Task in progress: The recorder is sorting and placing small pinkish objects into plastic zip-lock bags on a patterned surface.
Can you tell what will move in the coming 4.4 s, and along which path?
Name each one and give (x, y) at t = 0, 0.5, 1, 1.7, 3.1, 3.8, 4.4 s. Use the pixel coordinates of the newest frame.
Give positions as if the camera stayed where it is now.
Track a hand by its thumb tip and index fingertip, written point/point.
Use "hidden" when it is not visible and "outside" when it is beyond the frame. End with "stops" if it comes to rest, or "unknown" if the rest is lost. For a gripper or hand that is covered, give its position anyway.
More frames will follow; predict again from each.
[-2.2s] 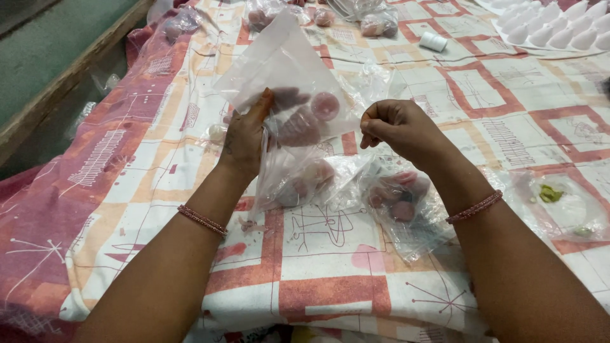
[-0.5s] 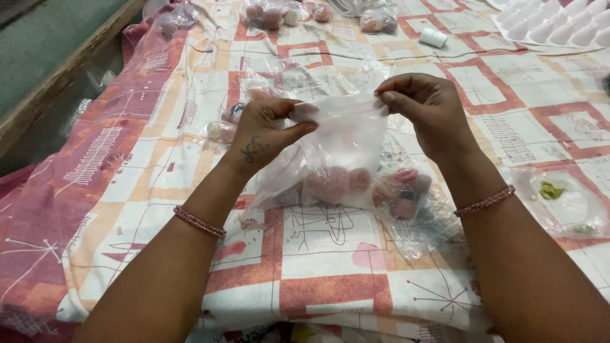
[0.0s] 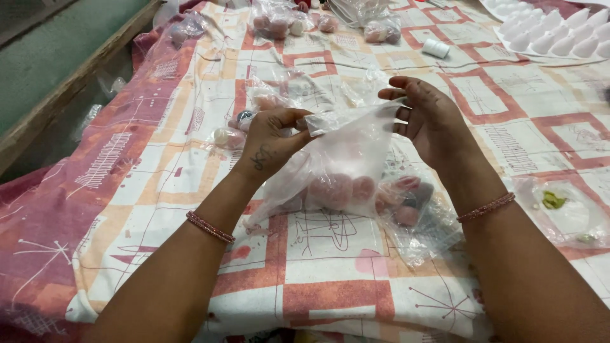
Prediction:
left hand: (318, 132)/(315, 118) (303, 112)/(312, 123) (313, 125)/(311, 133) (307, 122)/(315, 112) (311, 138)/(320, 128) (318, 143)/(320, 136) (324, 146)/(322, 133)
right hand: (413, 89)/(393, 84) (389, 117)/(383, 106) (389, 121)/(379, 118) (377, 125)/(370, 120) (374, 136)/(367, 128) (374, 141)/(365, 129) (367, 144)/(363, 137)

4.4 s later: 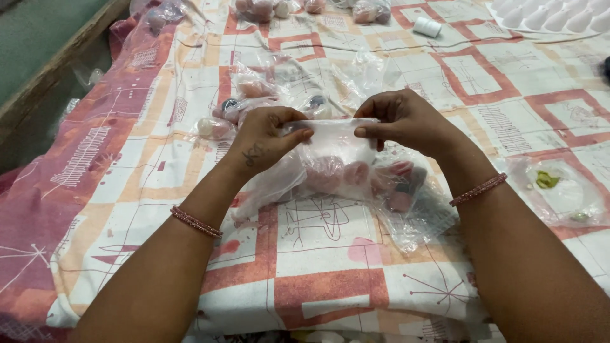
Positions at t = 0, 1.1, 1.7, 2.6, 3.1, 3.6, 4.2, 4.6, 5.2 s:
zip-lock bag of pink round pieces: (335, 160) (340, 164) (354, 138) (350, 142) (335, 153) stops
left hand: (313, 136)/(311, 122) (317, 142)/(321, 129) (321, 152)/(317, 138) (300, 150)/(301, 152) (318, 138)/(314, 132) (318, 137)/(309, 125) (310, 128)/(305, 124) (305, 125)/(302, 121) (300, 136)/(306, 131)
right hand: (358, 132)/(354, 124) (338, 145)/(335, 130) (369, 114)/(363, 114) (365, 119)/(361, 122) (346, 133)/(343, 134) (342, 134)/(341, 136) (358, 138)/(351, 131) (362, 126)/(364, 127) (375, 127)/(364, 126)

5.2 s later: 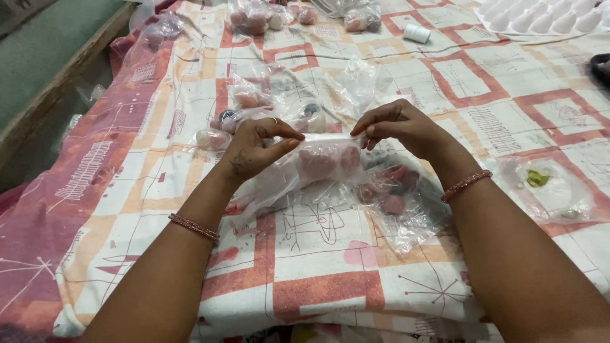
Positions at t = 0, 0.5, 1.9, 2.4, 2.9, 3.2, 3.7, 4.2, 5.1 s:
zip-lock bag of grey, white and pink pieces: (276, 183) (276, 183) (276, 183) (276, 183) (298, 249) (321, 187) stops
left hand: (296, 144)/(302, 138) (309, 142)/(310, 120) (14, 316)/outside (259, 204)/(243, 182) (286, 179)/(285, 168) (310, 145)/(309, 146) (311, 146)/(305, 143) (317, 146)/(312, 137) (318, 142)/(316, 140)
right hand: (368, 132)/(357, 132) (338, 140)/(339, 136) (350, 143)/(351, 139) (349, 152)/(348, 147) (348, 153)/(348, 147) (351, 151)/(347, 143) (347, 133)/(346, 130) (338, 139)/(336, 137) (333, 142)/(333, 137)

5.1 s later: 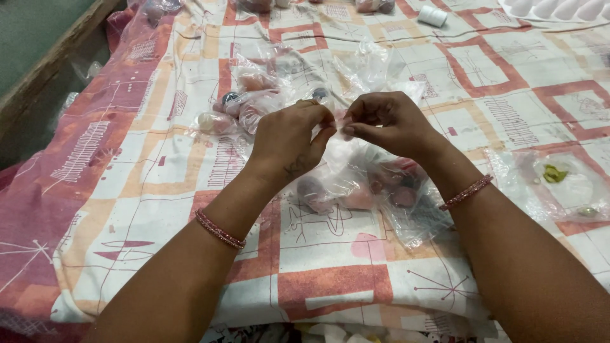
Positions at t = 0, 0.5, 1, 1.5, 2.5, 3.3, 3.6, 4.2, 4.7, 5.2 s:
zip-lock bag of grey, white and pink pieces: (335, 176) (337, 173) (341, 163) (341, 168) (344, 175) (343, 173) (341, 173) (336, 161) (335, 145) (348, 131)
left hand: (331, 130)/(329, 127) (322, 130)/(319, 127) (303, 129)/(302, 128) (303, 128)/(301, 126) (329, 133)/(322, 126) (326, 133)/(318, 121) (321, 131)/(310, 123) (302, 126)/(295, 122) (303, 113)/(292, 118) (334, 177)/(316, 157)
right hand: (347, 130)/(347, 124) (349, 125)/(348, 119) (361, 115)/(361, 114) (348, 122)/(352, 107) (336, 132)/(341, 130) (339, 130)/(346, 126) (342, 128)/(349, 121) (358, 122)/(366, 119) (365, 98)/(376, 101) (383, 87)/(391, 92)

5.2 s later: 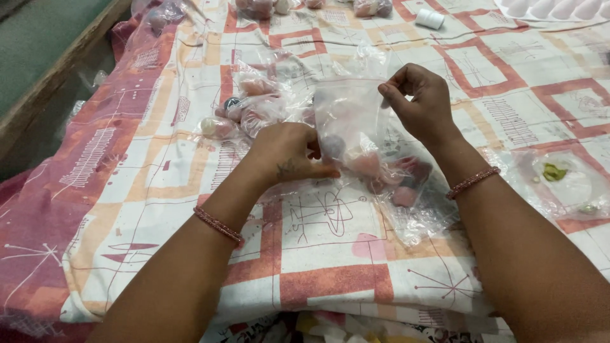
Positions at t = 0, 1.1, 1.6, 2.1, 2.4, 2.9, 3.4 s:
zip-lock bag of grey, white and pink pieces: (349, 131) (354, 133) (353, 131) (352, 132) (351, 128) (342, 139) (335, 146)
clear plastic bag of pale pieces: (295, 184) (301, 177) (299, 175) (300, 179) (292, 177) (269, 172) (274, 162)
left hand: (334, 176)/(317, 157) (322, 158)/(311, 149) (318, 156)/(313, 151) (332, 162)/(313, 159) (318, 156)/(311, 151) (288, 163)/(286, 154) outside
right hand: (381, 87)/(389, 91) (389, 94)/(394, 99) (388, 94)/(393, 99) (388, 95)/(393, 100) (390, 91)/(393, 94) (383, 102)/(384, 104) (370, 112)/(373, 113)

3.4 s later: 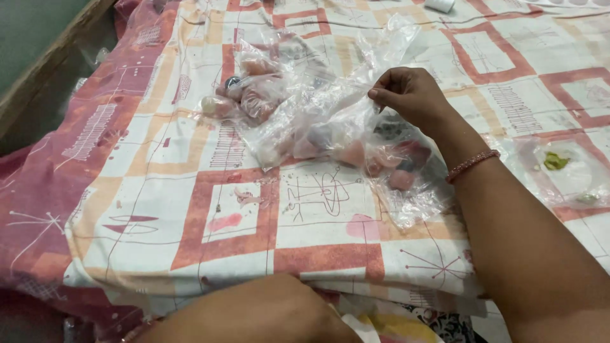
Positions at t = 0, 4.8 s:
right hand: (371, 94)/(374, 95) (356, 108)/(361, 110)

